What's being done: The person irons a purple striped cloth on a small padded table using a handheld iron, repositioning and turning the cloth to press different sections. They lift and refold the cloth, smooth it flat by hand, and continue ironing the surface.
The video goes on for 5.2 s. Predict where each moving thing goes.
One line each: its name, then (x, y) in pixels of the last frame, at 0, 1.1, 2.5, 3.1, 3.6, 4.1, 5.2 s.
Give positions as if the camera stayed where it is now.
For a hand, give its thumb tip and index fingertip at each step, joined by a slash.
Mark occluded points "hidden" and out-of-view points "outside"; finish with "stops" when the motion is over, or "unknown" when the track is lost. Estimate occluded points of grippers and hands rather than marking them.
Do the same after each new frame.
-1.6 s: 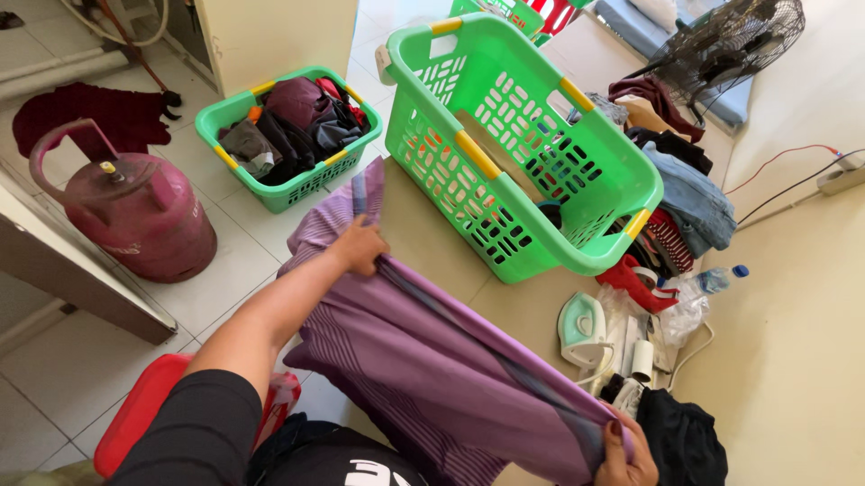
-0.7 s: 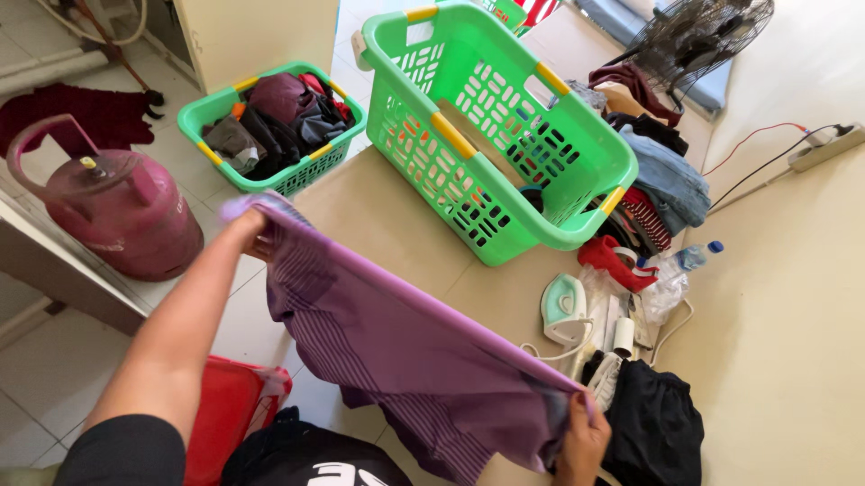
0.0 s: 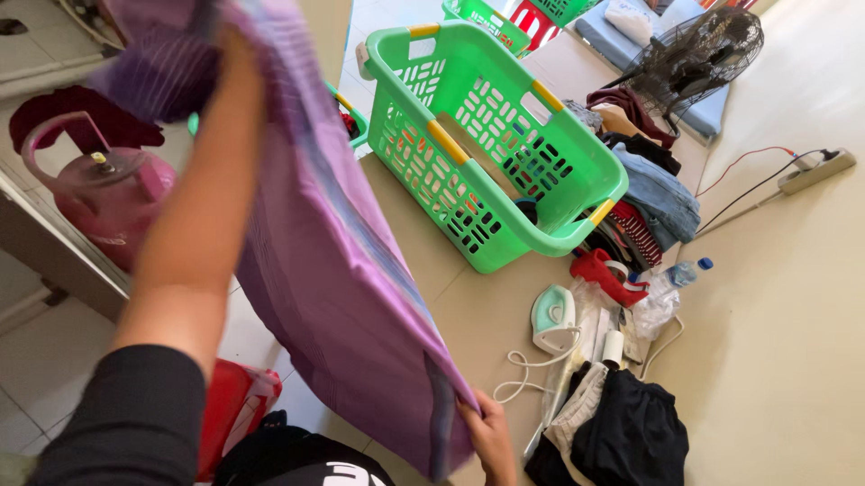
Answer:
purple striped cloth: (331, 277) (386, 326) (393, 333) (382, 359) (384, 355) (396, 345) (389, 337)
left hand: outside (313, 268)/(318, 251) (323, 256)/(323, 254) (274, 296)/(269, 300) (291, 283)/(282, 272) (384, 269)/(383, 270) (340, 271)/(337, 271)
right hand: (462, 403)/(454, 397) (431, 407)/(432, 405) (503, 432)/(500, 434) outside (485, 454)/(484, 457) (481, 340)/(492, 352) (497, 391)/(513, 386)

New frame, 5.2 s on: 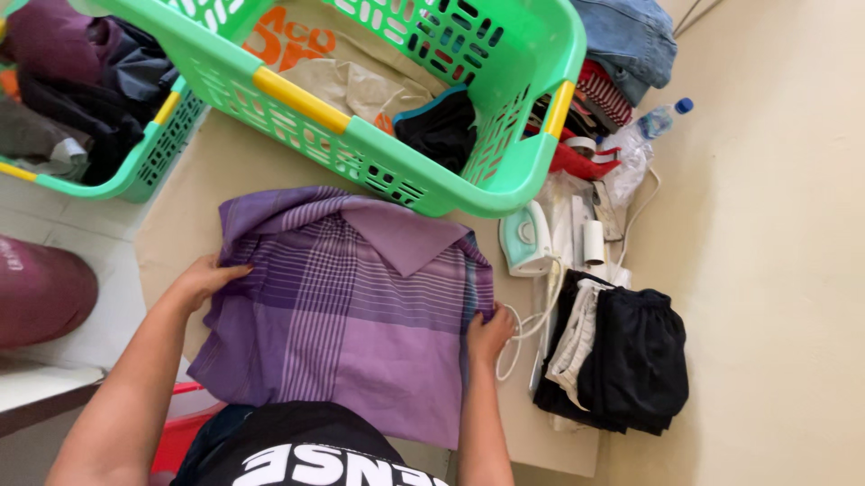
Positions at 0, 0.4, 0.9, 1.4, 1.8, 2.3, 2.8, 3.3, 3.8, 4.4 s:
purple striped cloth: (349, 308) (340, 310) (339, 309) (350, 298) (355, 299) (362, 295) (359, 302) (346, 306) (345, 310) (342, 313)
left hand: (255, 266)/(253, 262) (220, 237)/(221, 225) (249, 207)/(241, 190) (218, 233)/(209, 223) (218, 320)/(199, 316) (233, 316)/(214, 311) (213, 312)/(198, 305) (207, 328)/(192, 326) (193, 324)/(186, 321) (183, 330)/(185, 327)
right hand: (479, 312)/(495, 302) (473, 288)/(484, 276) (476, 241)/(482, 230) (457, 301)/(481, 284) (468, 374)/(482, 360) (481, 373)/(509, 370) (480, 364)/(498, 371) (490, 376)/(501, 381) (492, 382)/(499, 389) (500, 393)/(514, 391)

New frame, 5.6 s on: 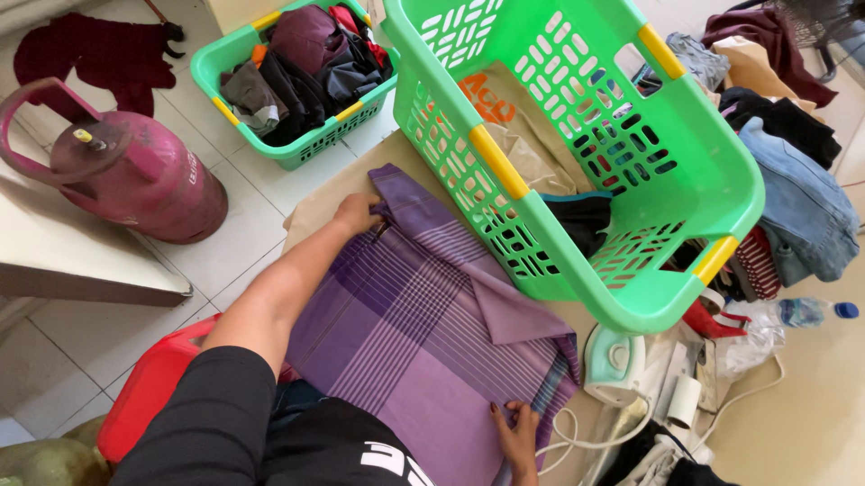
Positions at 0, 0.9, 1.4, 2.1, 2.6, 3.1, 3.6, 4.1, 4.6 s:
purple striped cloth: (430, 324) (433, 327) (433, 327) (433, 327) (421, 341) (419, 332) (414, 338) (417, 333) (427, 339)
left hand: (389, 220)/(386, 203) (406, 307)/(419, 297) (385, 272)/(381, 237) (371, 272)/(364, 242) (469, 334)/(485, 323) (539, 327)/(541, 323) (550, 329)/(564, 319) (489, 421)/(523, 406) (493, 416)/(521, 398)
right hand: (490, 405)/(509, 402) (498, 377)/(506, 376) (506, 347)/(532, 335) (511, 373)/(533, 362) (527, 453)/(545, 447) (519, 442)/(529, 445) (531, 448)/(529, 450) (531, 446)/(544, 444) (625, 402)/(633, 396)

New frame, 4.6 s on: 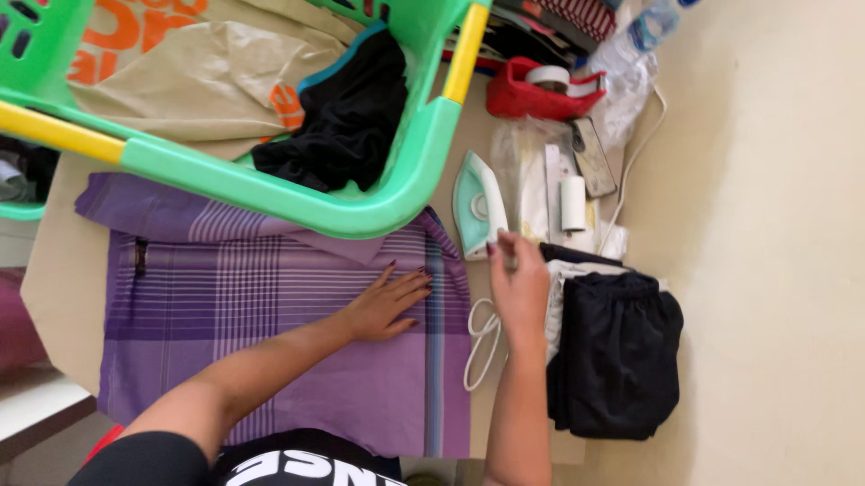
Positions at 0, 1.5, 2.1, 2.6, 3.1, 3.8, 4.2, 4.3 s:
mint green and white iron: (480, 207) (263, 300) (210, 280) (201, 248) (212, 243) (219, 339) (255, 374) (253, 377)
left hand: (413, 322)/(429, 290) (179, 273)/(155, 268) (177, 268)/(156, 264) (189, 323)/(167, 316) (198, 370)/(178, 365) (174, 364)/(175, 362) (161, 360)/(157, 364) (159, 359)/(154, 368)
right hand: (495, 248)/(503, 236) (263, 292)/(286, 280) (209, 266)/(236, 253) (194, 232)/(227, 218) (197, 230)/(230, 213) (198, 331)/(223, 305) (237, 365)/(259, 339) (239, 369)/(262, 344)

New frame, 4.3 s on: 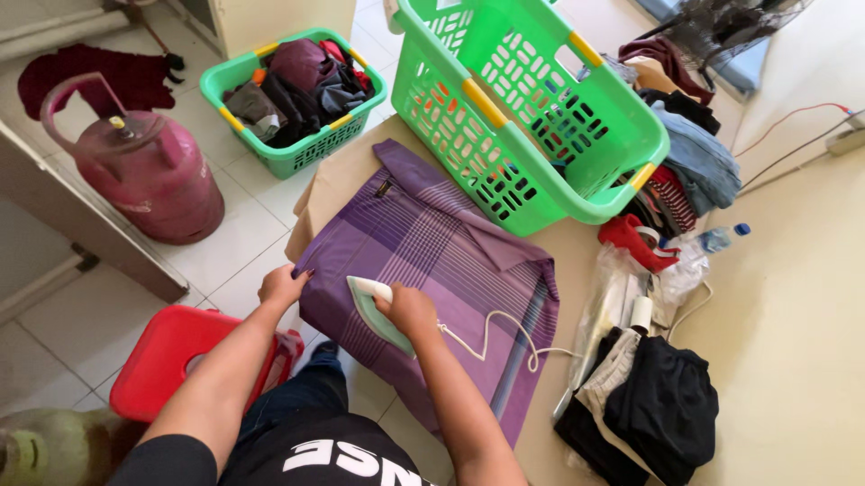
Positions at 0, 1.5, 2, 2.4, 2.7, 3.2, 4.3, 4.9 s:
mint green and white iron: (380, 312) (490, 370) (511, 362) (532, 360) (532, 381) (527, 395) (540, 350) (549, 332)
left hand: (319, 267)/(301, 274) (389, 263)/(395, 237) (389, 270)/(393, 246) (387, 275)/(392, 249) (388, 274)/(392, 248) (340, 243)/(327, 220) (355, 233)/(345, 230) (332, 240)/(323, 235)
right hand: (376, 300)/(394, 297) (497, 358)/(512, 374) (519, 351)/(533, 372) (543, 347)/(556, 369) (548, 369)/(560, 392) (541, 382)/(549, 405) (553, 330)/(564, 348) (558, 309)/(570, 323)

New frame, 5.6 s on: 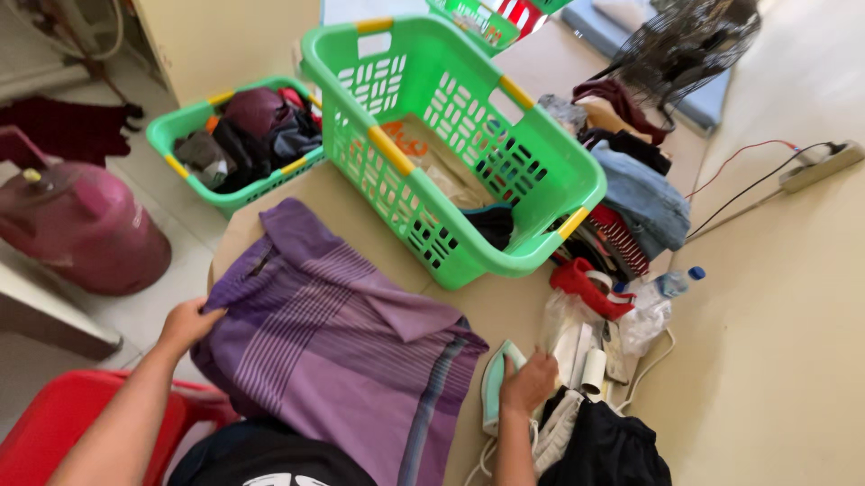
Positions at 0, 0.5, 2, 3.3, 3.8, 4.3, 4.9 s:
purple striped cloth: (338, 344) (346, 354) (342, 364) (353, 326) (356, 337) stops
left hand: (232, 306)/(225, 298) (247, 289)/(243, 293) (293, 250)/(267, 239) (300, 238)/(292, 212) (263, 298)/(243, 288) (269, 290)/(260, 280) (266, 285)/(259, 286)
right hand: (508, 356)/(536, 349) (443, 414)/(467, 414) (412, 371)/(415, 391) (479, 372)/(494, 371) (453, 457)/(472, 451) (463, 453)/(491, 456) (482, 442)/(487, 449)

